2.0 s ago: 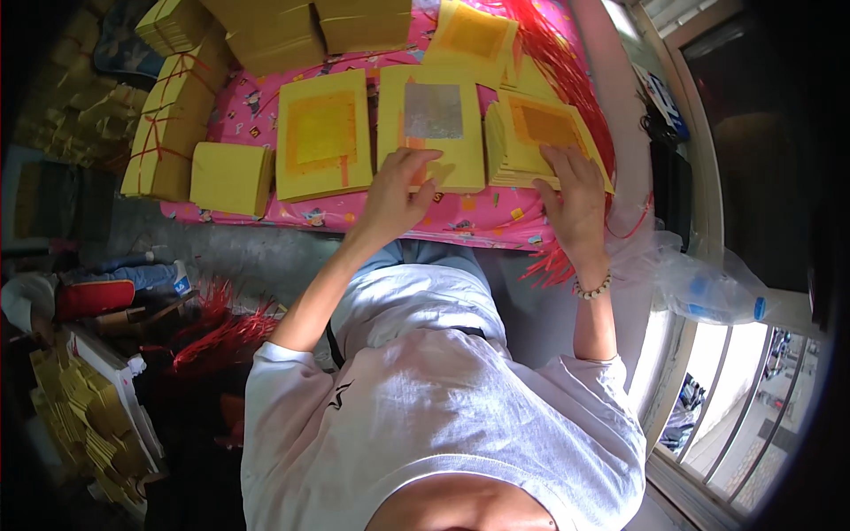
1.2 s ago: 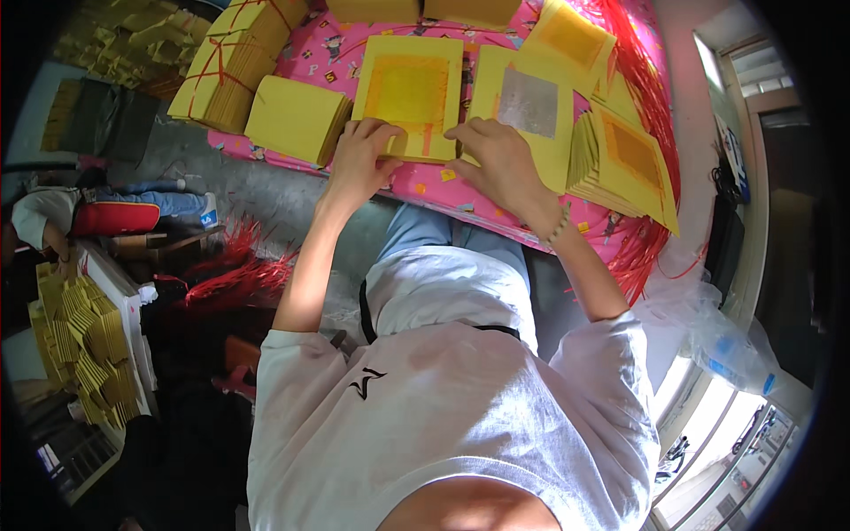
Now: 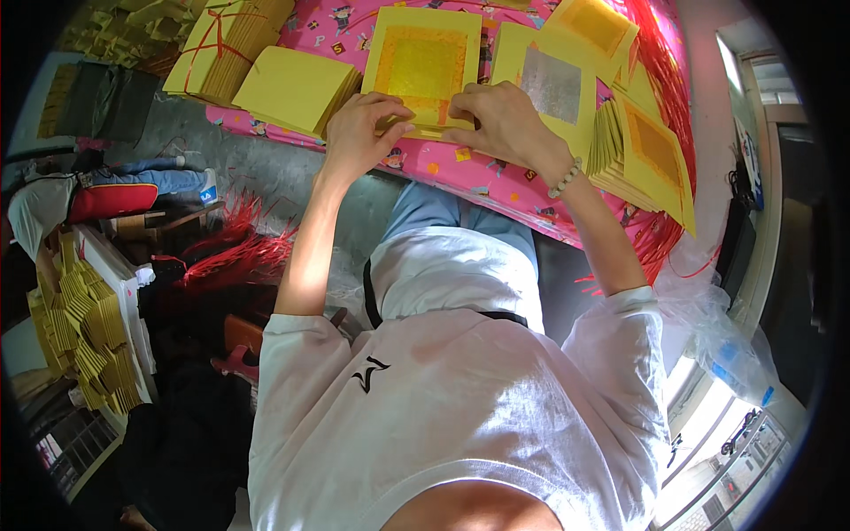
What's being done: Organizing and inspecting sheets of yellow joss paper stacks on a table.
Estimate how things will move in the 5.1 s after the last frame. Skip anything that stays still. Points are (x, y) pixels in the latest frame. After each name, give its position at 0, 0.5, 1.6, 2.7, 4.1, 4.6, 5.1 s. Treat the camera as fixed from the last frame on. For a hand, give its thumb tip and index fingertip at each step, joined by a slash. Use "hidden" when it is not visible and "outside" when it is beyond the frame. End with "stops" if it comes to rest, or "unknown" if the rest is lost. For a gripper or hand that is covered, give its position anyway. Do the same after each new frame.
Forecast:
thick stack of gold-foil joss paper: (421, 70) (421, 70) (422, 70) (422, 72) (421, 80) (395, 132) (389, 162)
left hand: (409, 126)/(405, 115) (408, 129)/(405, 114) (407, 118)/(402, 112) (394, 101)/(392, 94) (370, 146)/(340, 134) (361, 167)/(359, 158) (358, 200)/(364, 183)
right hand: (455, 131)/(465, 117) (457, 121)/(461, 114) (453, 105)/(462, 100) (476, 70)/(479, 60) (419, 36)/(439, 12) (402, 82)/(429, 57) (426, 128)/(435, 89)

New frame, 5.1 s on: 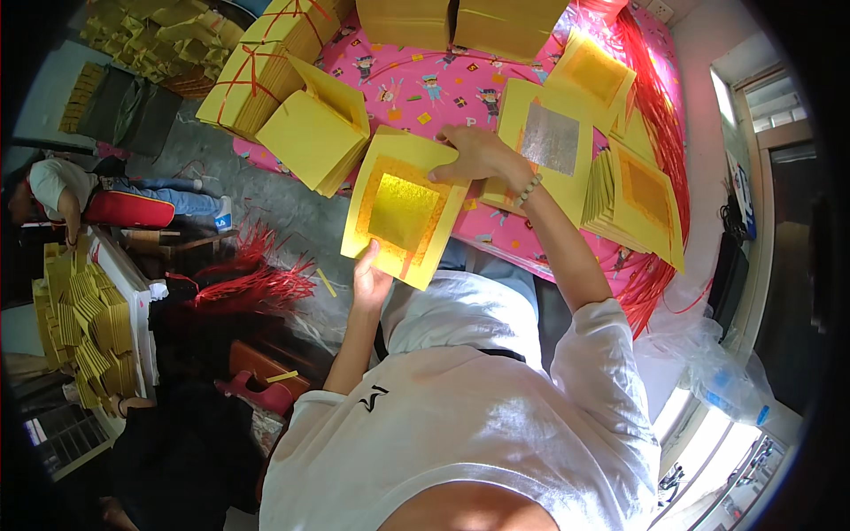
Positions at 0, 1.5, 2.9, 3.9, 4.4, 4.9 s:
thick stack of gold-foil joss paper: (402, 208) (402, 221) (421, 225) (428, 146) (442, 117) (441, 117)
left hand: (372, 242)/(377, 227) (375, 247)/(391, 223) (427, 180)/(451, 151) (388, 177)/(375, 164) (399, 139)/(397, 133) (424, 184)/(419, 152)
right hand: (437, 178)/(446, 142) (429, 203)/(418, 197) (465, 281)/(452, 263) (465, 214)/(444, 213) (477, 185)/(479, 167) (468, 184)/(475, 167)

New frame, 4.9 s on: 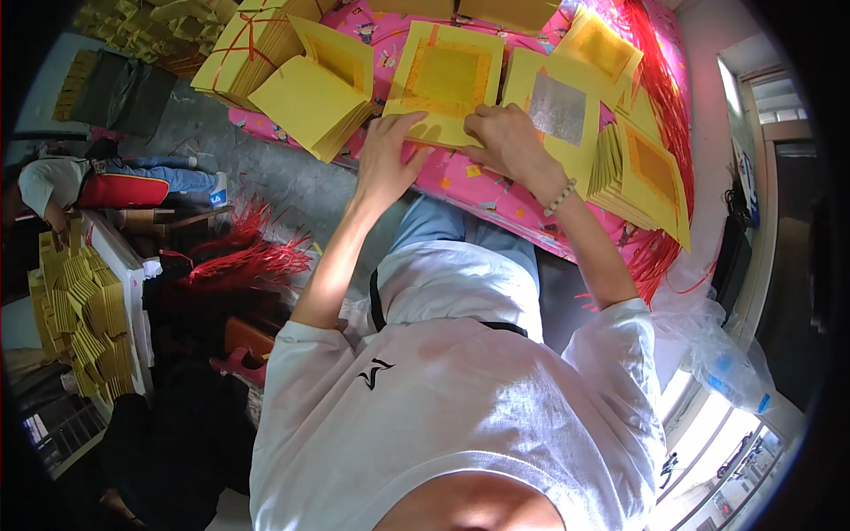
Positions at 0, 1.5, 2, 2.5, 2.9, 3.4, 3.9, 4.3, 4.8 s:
thin bunch of gold-foil joss sheets: hidden (445, 83) (443, 83) (446, 83) (443, 82) (445, 75) (460, 103) (477, 127) (535, 150)
left hand: (426, 149)/(422, 116) (407, 132)/(415, 114) (388, 130)/(389, 115) (389, 132)/(390, 115) (395, 132)/(391, 114) (389, 114)/(391, 104) (372, 79)/(414, 77) (434, 108)/(444, 73) (505, 135)/(511, 115)
right hand: (471, 151)/(479, 134) (474, 121)/(485, 121) (476, 118)/(486, 119) (478, 119)/(491, 123) (478, 118)/(491, 122) (472, 105)/(478, 101) (520, 155)/(525, 145) (636, 224)/(664, 192) (655, 214)/(660, 197)

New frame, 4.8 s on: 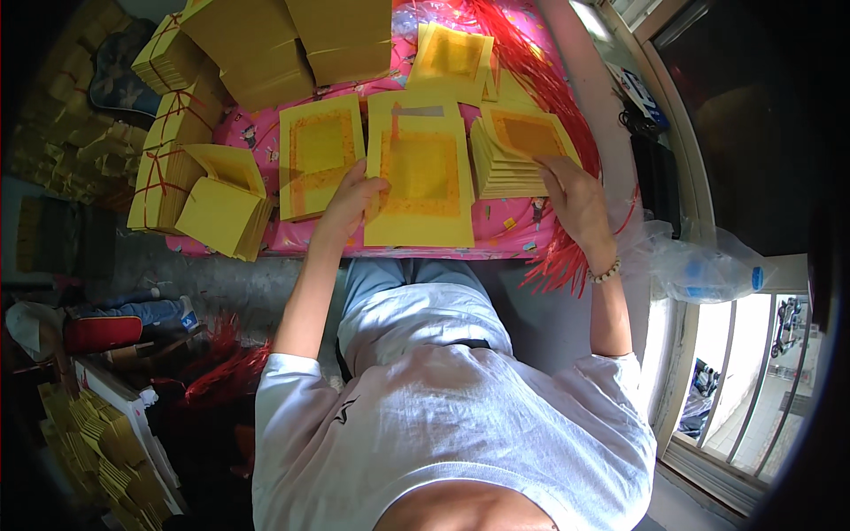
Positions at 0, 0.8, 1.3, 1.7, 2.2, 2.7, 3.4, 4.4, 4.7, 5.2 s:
thin bunch of gold-foil joss sheets: (418, 178) (416, 162) (403, 143) (407, 127) (410, 134) (374, 152) (382, 176) (382, 178) (385, 175) (355, 193)
loose sheaf of gold-foil joss paper: (453, 61) (453, 61) (453, 61) (453, 61) (453, 61) (453, 61) (453, 61) (437, 63) (461, 47) (499, 16)
left hand: (384, 178)/(387, 158) (377, 156)/(387, 154) (371, 167)/(364, 139) (371, 150)/(361, 120) (376, 152)/(365, 127) (347, 162)/(342, 141) (359, 183)/(357, 166) (358, 188)/(358, 172) (364, 187)/(369, 171) (353, 187)/(379, 174)
right hand: (545, 177)/(543, 160) (426, 227)/(409, 205) (448, 186)/(472, 143) (455, 136)/(459, 117) (448, 154)/(459, 133) (487, 63)/(478, 69) (483, 66)/(489, 74) (462, 76)/(471, 78) (482, 44)/(491, 47) (518, 9)/(529, 15)

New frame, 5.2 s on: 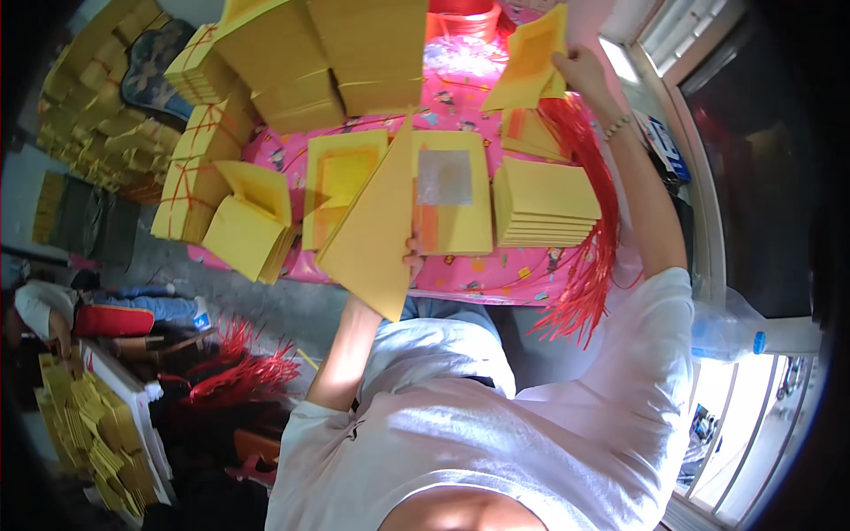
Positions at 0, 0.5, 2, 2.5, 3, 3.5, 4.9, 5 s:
thin bunch of gold-foil joss sheets: (377, 232) (391, 191) (394, 211) (376, 212) (394, 216) (391, 217) (413, 222) (412, 222)
loose sheaf of gold-foil joss paper: (531, 62) (520, 61) (481, 121) (430, 201) (430, 223) (430, 222) (441, 170) (439, 168)
left hand: (375, 226)/(402, 216) (382, 213)/(395, 206) (377, 226)/(379, 204) (360, 228)/(358, 206) (381, 236)/(383, 216) stops
right hand: (550, 53)/(561, 59) (560, 49)/(562, 54) (532, 104)/(531, 105) (463, 172)/(474, 169) (449, 173)/(451, 175) (449, 181)/(453, 179) (464, 174)/(477, 168) (464, 172)/(477, 165)

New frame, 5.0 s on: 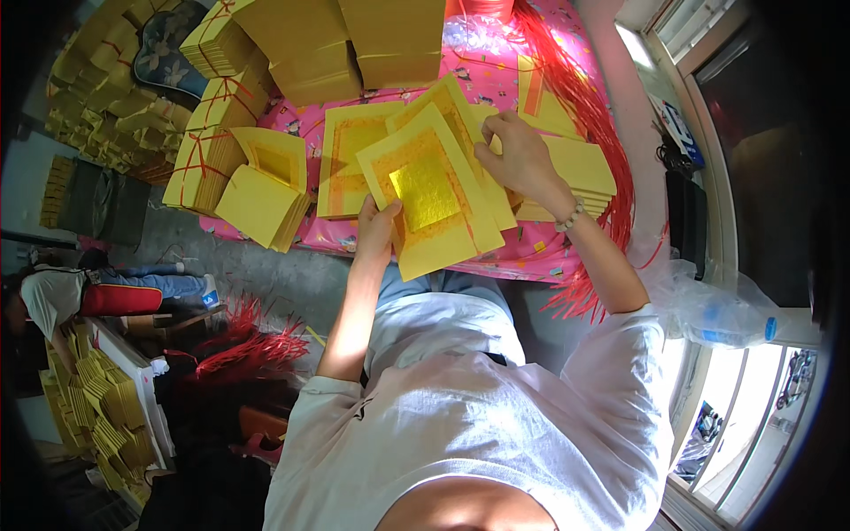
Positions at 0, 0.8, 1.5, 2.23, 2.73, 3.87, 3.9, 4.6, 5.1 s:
thin bunch of gold-foil joss sheets: (428, 192) (425, 195) (428, 190) (429, 173) (439, 145) (441, 160) (442, 160) (442, 150) (448, 131)
loose sheaf of gold-foil joss paper: (458, 126) (516, 68) (509, 74) stops
left hand: (398, 200)/(393, 183) (395, 202)/(392, 188) (395, 199)/(394, 187) (403, 178)/(391, 160) (403, 162)/(392, 134) (415, 165)/(396, 133) (415, 164)/(397, 133) (414, 161)/(407, 136) (414, 153)/(409, 126)
right hand: (481, 140)/(493, 134) (546, 63)/(545, 70) (486, 152)/(508, 149) (478, 142)/(487, 122) (490, 133)/(485, 116) (467, 177)/(473, 155) (467, 178)/(472, 155) (465, 176)/(469, 160) (468, 163)/(472, 152)

